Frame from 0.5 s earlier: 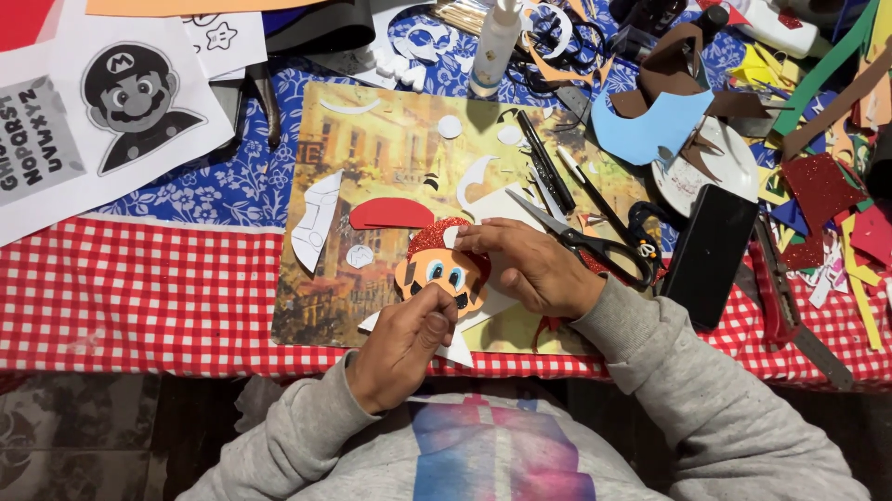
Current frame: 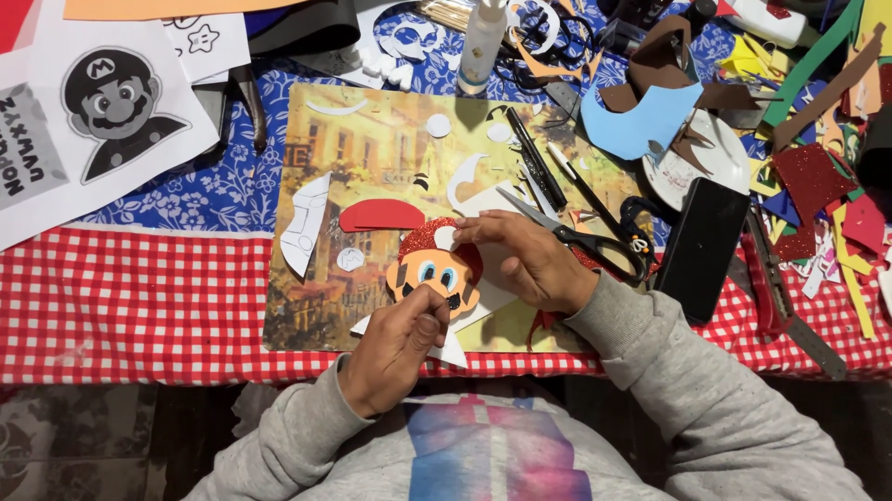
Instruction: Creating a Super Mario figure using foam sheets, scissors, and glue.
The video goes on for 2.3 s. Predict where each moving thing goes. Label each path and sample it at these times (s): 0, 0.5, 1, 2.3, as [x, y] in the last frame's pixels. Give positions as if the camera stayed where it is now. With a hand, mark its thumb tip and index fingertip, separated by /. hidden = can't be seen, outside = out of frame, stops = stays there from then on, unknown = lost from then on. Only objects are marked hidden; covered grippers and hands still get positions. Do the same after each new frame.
foam Mario head with red glitter cap: [436, 270] [437, 269] [437, 269] [445, 293]
left hand: [430, 318]/[441, 325] [432, 317]/[444, 325] [433, 316]/[444, 325] [533, 397]/[566, 363]
right hand: [501, 270]/[466, 241] [490, 275]/[458, 240] [491, 276]/[459, 244] [614, 356]/[549, 238]

